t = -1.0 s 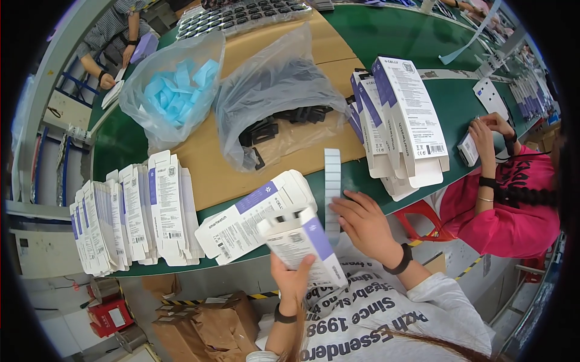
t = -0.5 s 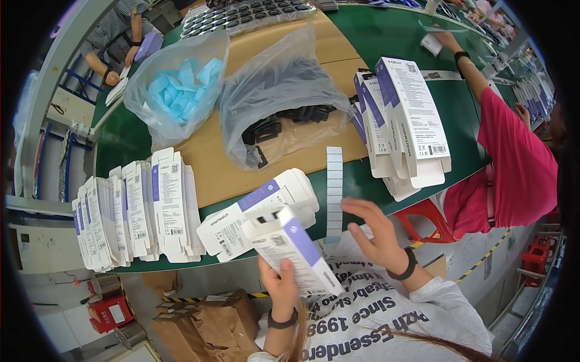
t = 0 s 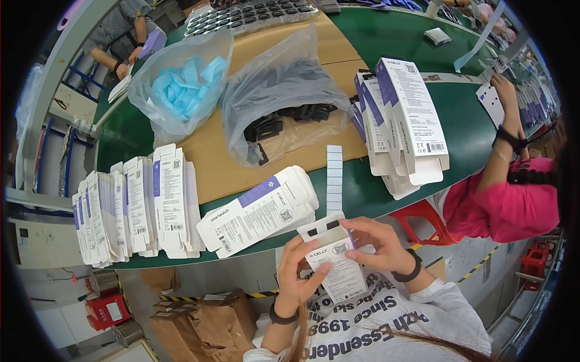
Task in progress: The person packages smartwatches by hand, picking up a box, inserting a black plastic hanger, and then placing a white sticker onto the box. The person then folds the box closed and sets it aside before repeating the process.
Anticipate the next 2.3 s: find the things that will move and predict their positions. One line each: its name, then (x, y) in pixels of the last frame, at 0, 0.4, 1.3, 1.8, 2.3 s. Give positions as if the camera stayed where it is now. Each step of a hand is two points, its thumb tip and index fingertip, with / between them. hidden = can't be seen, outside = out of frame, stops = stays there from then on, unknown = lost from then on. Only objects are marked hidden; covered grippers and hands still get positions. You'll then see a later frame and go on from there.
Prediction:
white and purple smartwatch box: (335, 263) (345, 263) (344, 266) (348, 269) (379, 168)
left hand: (324, 263)/(311, 239) (325, 253)/(323, 247) (324, 244)/(323, 239) (330, 268)/(329, 251) (314, 247)/(296, 199)
right hand: (348, 256)/(339, 223) (357, 245)/(354, 234) (356, 238)/(352, 230) (363, 254)/(358, 247) (378, 207)/(391, 148)

